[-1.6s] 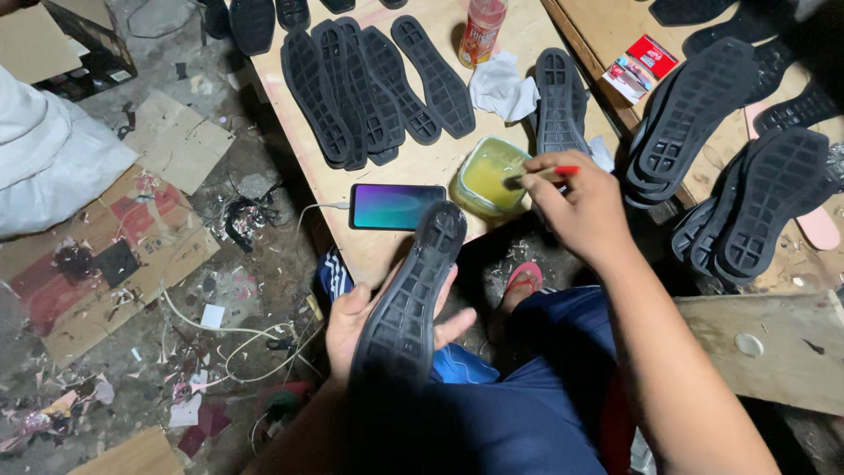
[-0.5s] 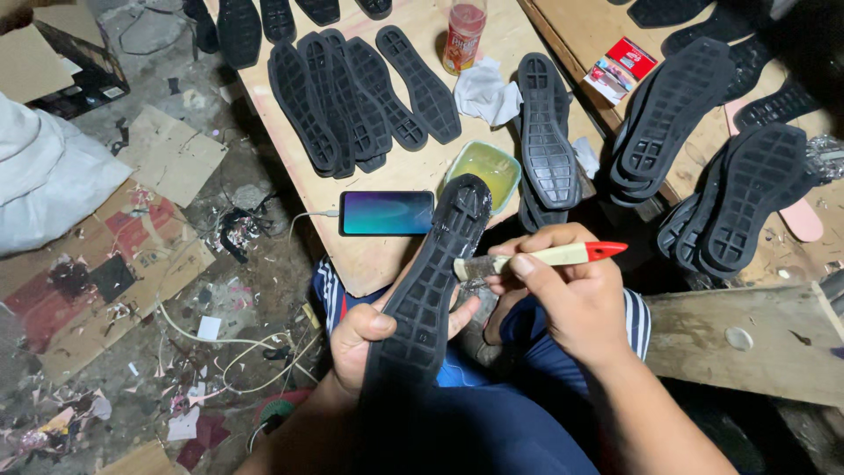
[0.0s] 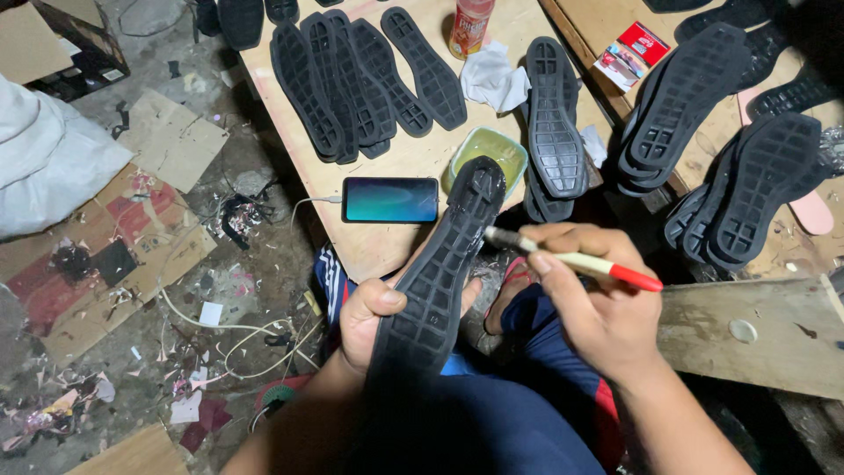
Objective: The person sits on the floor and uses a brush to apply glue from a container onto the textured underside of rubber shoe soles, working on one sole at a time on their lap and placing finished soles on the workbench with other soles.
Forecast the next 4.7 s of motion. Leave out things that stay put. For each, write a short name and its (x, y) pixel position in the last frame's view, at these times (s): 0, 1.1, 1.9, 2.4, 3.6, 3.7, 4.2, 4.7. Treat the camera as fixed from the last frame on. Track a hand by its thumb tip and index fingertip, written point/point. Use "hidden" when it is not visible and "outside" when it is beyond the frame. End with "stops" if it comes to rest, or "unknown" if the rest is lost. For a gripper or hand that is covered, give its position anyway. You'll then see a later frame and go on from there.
brush with cream and red handle: (570, 260) (546, 324) (522, 336) (525, 170) (534, 256) (519, 291) (526, 270) (511, 349)
black rubber shoe sole: (438, 274) (449, 240) (443, 204) (385, 223) (458, 233) (455, 237) (458, 238) (455, 228)
left hand: (394, 295)/(457, 236) (397, 240)/(458, 173) (390, 222)/(437, 138) (326, 222)/(386, 158) (420, 212)/(449, 162) (417, 212)/(444, 162) (429, 208)/(462, 160) (421, 191)/(447, 152)
right hand: (535, 267)/(546, 250) (515, 322)/(516, 305) (499, 330)/(502, 312) (516, 178)/(521, 161) (510, 262)/(515, 248) (498, 292)/(501, 276) (505, 279)/(504, 260) (484, 356)/(483, 334)

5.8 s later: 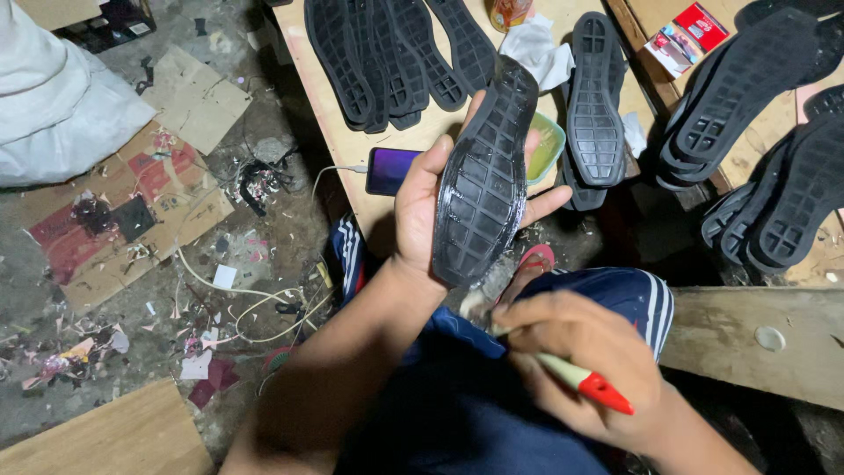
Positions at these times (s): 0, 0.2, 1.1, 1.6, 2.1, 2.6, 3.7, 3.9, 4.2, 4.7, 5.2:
brush with cream and red handle: (547, 359) (578, 329) (529, 265) (557, 141) (553, 153) (626, 197) (557, 272) (604, 225) (598, 238) (519, 295) (587, 236)
black rubber shoe sole: (485, 172) (496, 182) (487, 231) (423, 210) (414, 228) (464, 242) (483, 252) (480, 255) (481, 251) (485, 220) (480, 252)
left hand: (443, 139)/(483, 99) (454, 155)/(500, 106) (421, 183)/(504, 159) (294, 199)/(447, 162) (302, 197)/(443, 155) (385, 204)/(477, 172) (415, 203)/(506, 179) (411, 203)/(504, 181) (408, 198)/(505, 178) (416, 170)/(495, 141) (395, 201)/(504, 176)
right hand: (529, 358)/(530, 340) (535, 319)/(538, 295) (504, 273)/(508, 255) (550, 147)/(557, 132) (548, 156)/(552, 144) (619, 194)/(615, 181) (517, 270)/(529, 253) (567, 227)/(576, 206) (564, 236)/(574, 217) (485, 299)/(495, 279) (554, 243)/(564, 224)

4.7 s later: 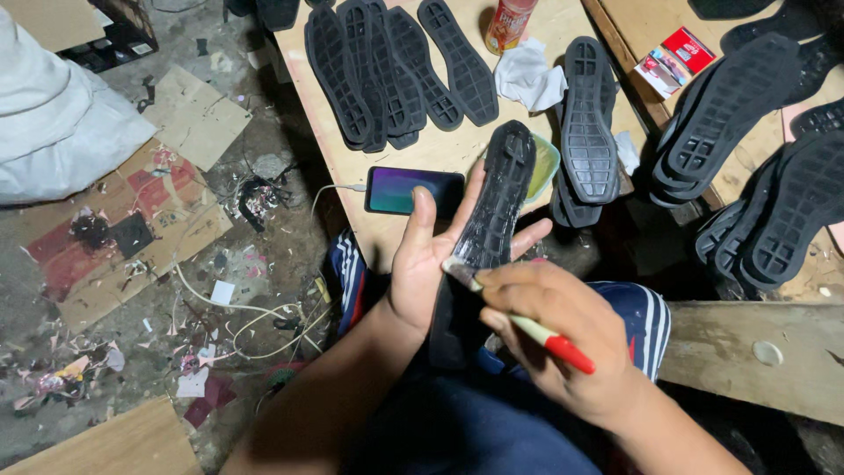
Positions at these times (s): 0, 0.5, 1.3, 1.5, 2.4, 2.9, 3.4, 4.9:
brush with cream and red handle: (517, 317) (583, 258) (654, 220) (637, 206) (664, 227) (626, 253) (594, 237) (546, 165)
black rubber shoe sole: (483, 240) (478, 273) (459, 297) (459, 300) (442, 295) (444, 292) (453, 279) (409, 257)
left hand: (415, 192)/(492, 163) (394, 224)/(501, 197) (376, 267)/(490, 231) (376, 276)/(488, 235) (355, 267)/(474, 231) (366, 263)/(476, 235) (380, 239)/(485, 220) (310, 247)/(425, 199)
right hand: (484, 321)/(493, 301) (550, 264)/(560, 246) (608, 214)/(625, 203) (599, 205)/(614, 199) (627, 230)/(633, 224) (599, 254)/(610, 235) (541, 248)/(548, 230) (534, 173)/(542, 160)

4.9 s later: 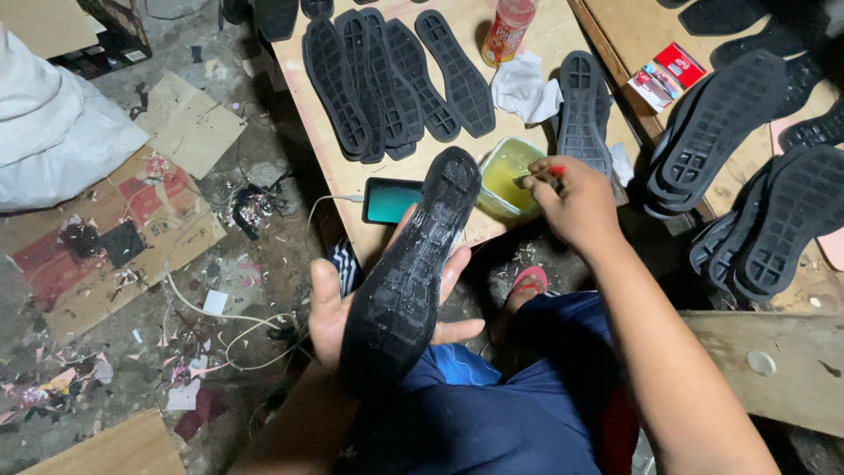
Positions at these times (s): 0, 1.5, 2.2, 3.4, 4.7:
brush with cream and red handle: (542, 177) (623, 256) (544, 342) (532, 393) (665, 338)
black rubber shoe sole: (409, 270) (453, 276) (455, 235) (488, 201) (470, 249)
left hand: (310, 262)/(424, 211) (369, 259)/(486, 244) (369, 192)/(486, 190) (409, 161)/(510, 138) (386, 209)/(491, 181)
right hand: (531, 184)/(539, 171) (581, 254)/(597, 234) (516, 343)/(521, 325) (511, 395)/(515, 373) (627, 341)/(617, 317)

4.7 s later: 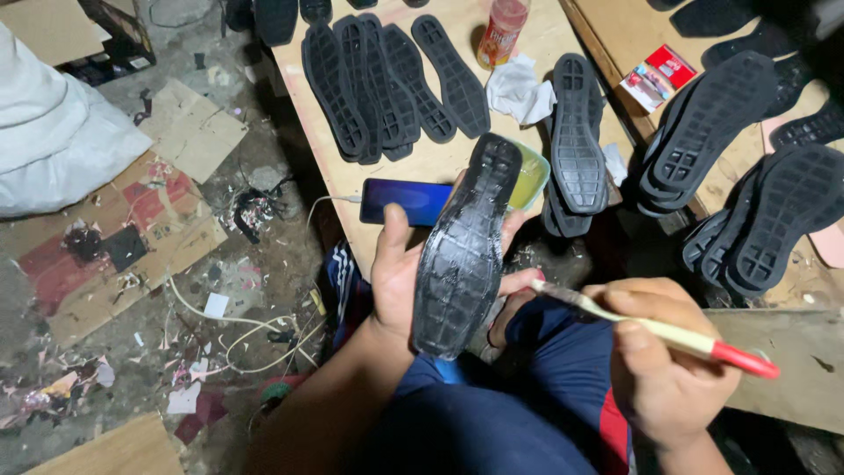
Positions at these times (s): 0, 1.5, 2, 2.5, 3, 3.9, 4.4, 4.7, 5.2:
brush with cream and red handle: (654, 330) hidden hidden hidden (600, 304) (597, 206) (624, 191) (643, 292) (641, 279)
black rubber shoe sole: (466, 247) outside outside outside outside stops
black rubber shoe sole: (576, 133) (576, 133) (576, 133) (576, 133) (576, 133) (579, 131) (577, 118) (561, 165) (406, 283)
left hand: (381, 206)/(484, 179) outside outside outside (390, 9)/(447, 7) (413, 326)/(425, 335) (426, 328)/(431, 346) (434, 333)/(428, 345) (408, 313)/(424, 286)

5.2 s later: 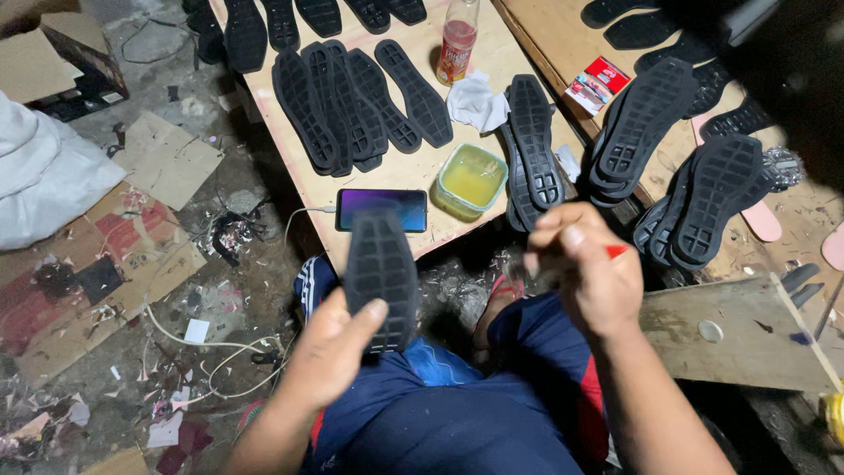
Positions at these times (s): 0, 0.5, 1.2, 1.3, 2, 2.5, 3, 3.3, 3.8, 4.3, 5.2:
brush with cream and red handle: (587, 255) (501, 177) (522, 177) (523, 195) (503, 294) (542, 251) (537, 256) (555, 260) (519, 309) (526, 283) (534, 174)
black rubber shoe sole: (380, 280) (349, 335) (376, 323) (387, 321) (423, 316) (424, 320) (420, 321) (415, 317) (408, 312) (424, 313) (402, 306)
left hand: (383, 306)/(398, 282) (308, 322)/(373, 282) (359, 325)/(405, 271) (376, 328)/(402, 262) (421, 343)/(424, 241) (414, 346)/(436, 250) (407, 342)/(429, 249) (399, 330)/(439, 259) (391, 321)/(442, 291) (398, 328)/(446, 283) (393, 295)/(412, 252)
right hand: (560, 237)/(536, 230) (478, 172)/(479, 162) (509, 176)/(505, 174) (520, 179)/(513, 185) (475, 292)/(482, 272) (504, 249)/(513, 230) (507, 256)/(518, 240) (522, 260)/(528, 244) (494, 308)/(494, 296) (493, 290)/(496, 274) (507, 180)/(510, 167)

